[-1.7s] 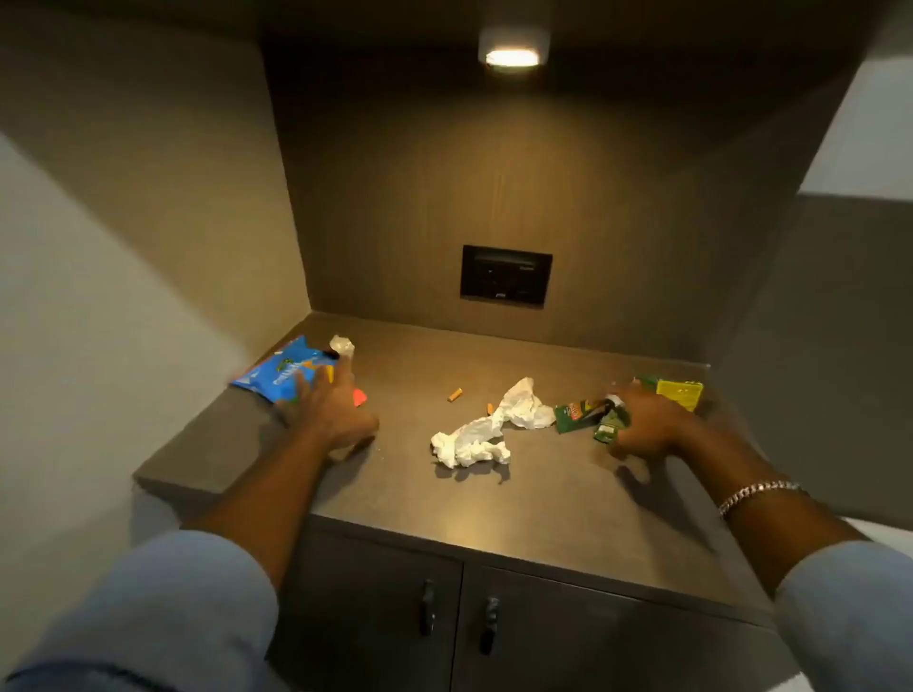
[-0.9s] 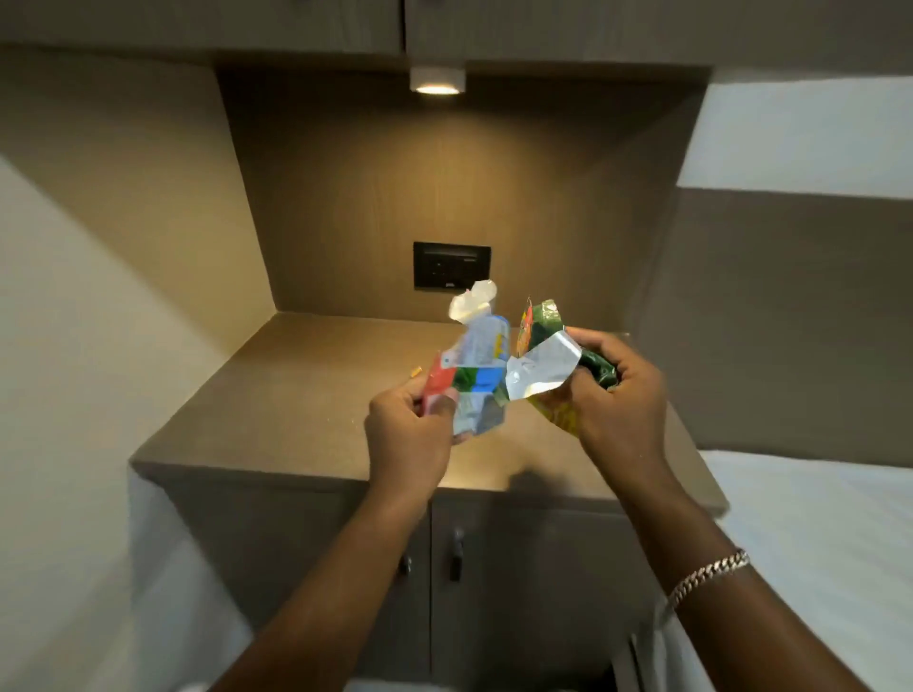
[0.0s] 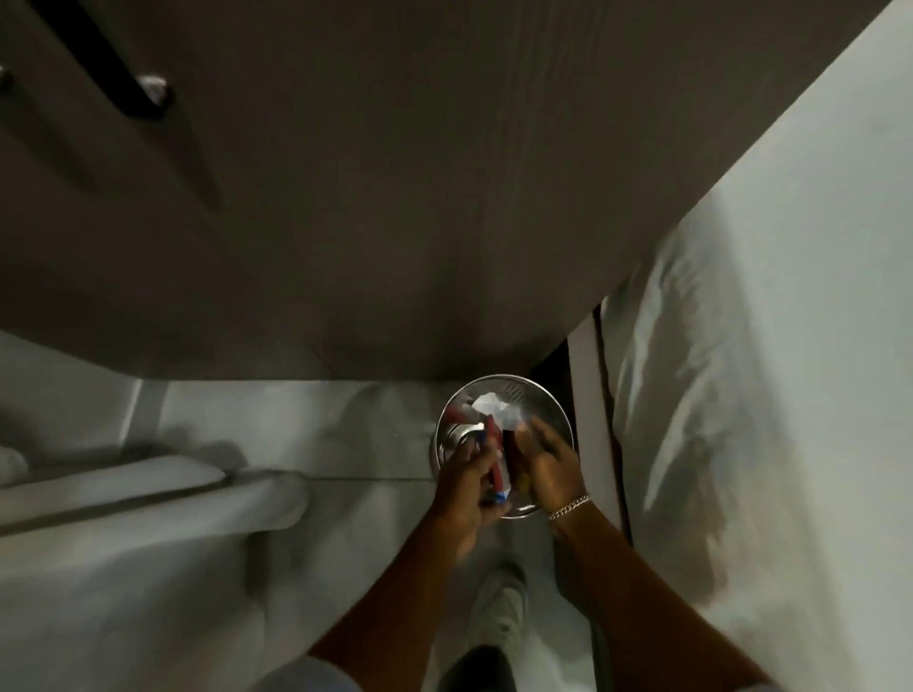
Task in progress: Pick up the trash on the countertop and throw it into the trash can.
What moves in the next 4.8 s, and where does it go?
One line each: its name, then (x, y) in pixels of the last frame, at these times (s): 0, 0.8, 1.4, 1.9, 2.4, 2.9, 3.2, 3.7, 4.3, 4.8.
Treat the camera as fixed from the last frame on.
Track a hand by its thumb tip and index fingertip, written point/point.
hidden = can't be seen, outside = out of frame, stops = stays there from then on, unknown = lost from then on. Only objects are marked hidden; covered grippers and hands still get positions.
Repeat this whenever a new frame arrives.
blue snack packet: (489, 454) (451, 433) stops
green and yellow snack wrapper: (519, 454) (477, 437) stops
large crumpled white tissue: hidden hidden hidden hidden (562, 384) (495, 457) stops

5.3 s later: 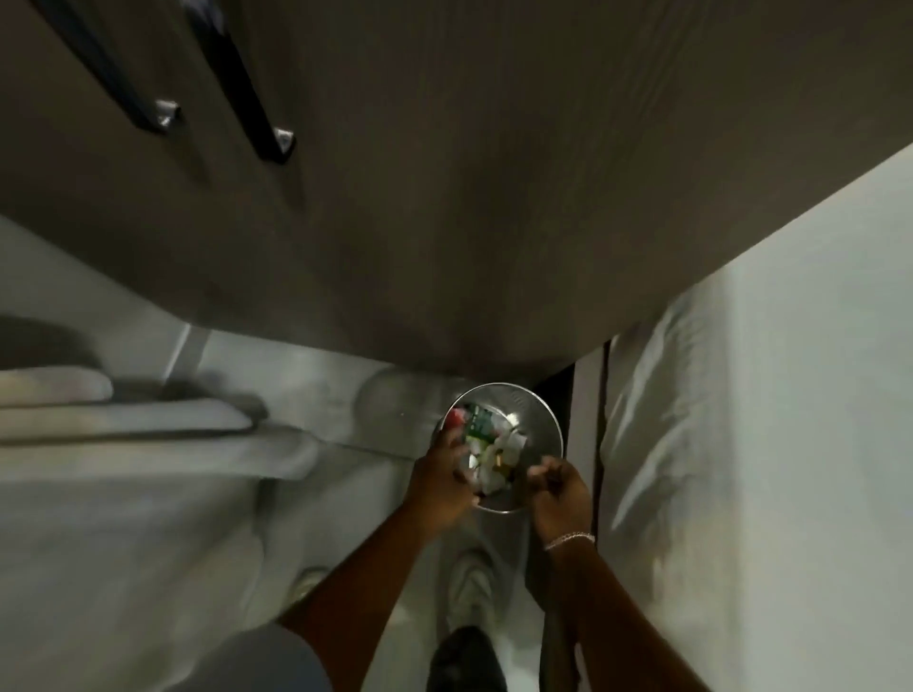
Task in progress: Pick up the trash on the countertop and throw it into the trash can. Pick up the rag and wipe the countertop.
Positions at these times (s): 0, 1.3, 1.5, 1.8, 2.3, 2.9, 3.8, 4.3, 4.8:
green rag: hidden outside (375, 494) (517, 456) (455, 452) hidden hidden hidden outside
round metal trash can: (501, 447) (501, 447) (501, 447) (496, 446) (375, 428) hidden hidden hidden hidden
left hand: (475, 484)/(467, 433) outside (373, 475)/(343, 434) (469, 476)/(436, 454) (303, 425)/(306, 444) outside outside outside outside
right hand: (530, 481)/(532, 467) outside (398, 557)/(385, 436) (517, 479)/(513, 456) (486, 477)/(461, 407) unknown

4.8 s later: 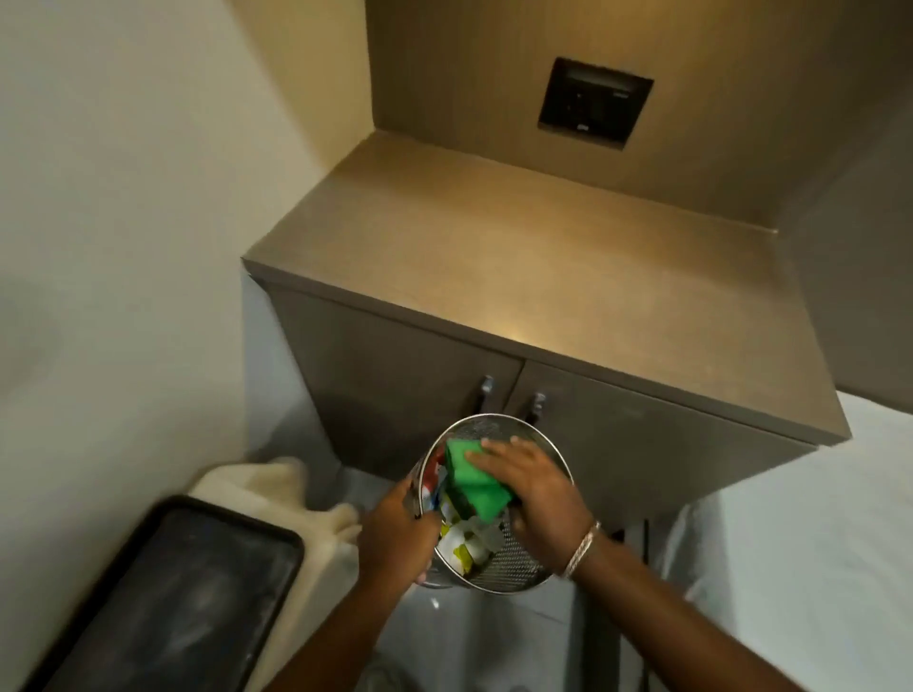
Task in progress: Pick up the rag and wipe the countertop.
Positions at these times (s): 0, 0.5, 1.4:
green rag: (475, 481) (540, 594) (287, 649)
round metal trash can: (494, 502) (549, 579) (447, 684)
left hand: (436, 509)/(433, 487) (517, 592)/(506, 580) (261, 659)/(271, 649)
right hand: (515, 507)/(472, 454) (552, 618)/(541, 582) outside/(274, 641)

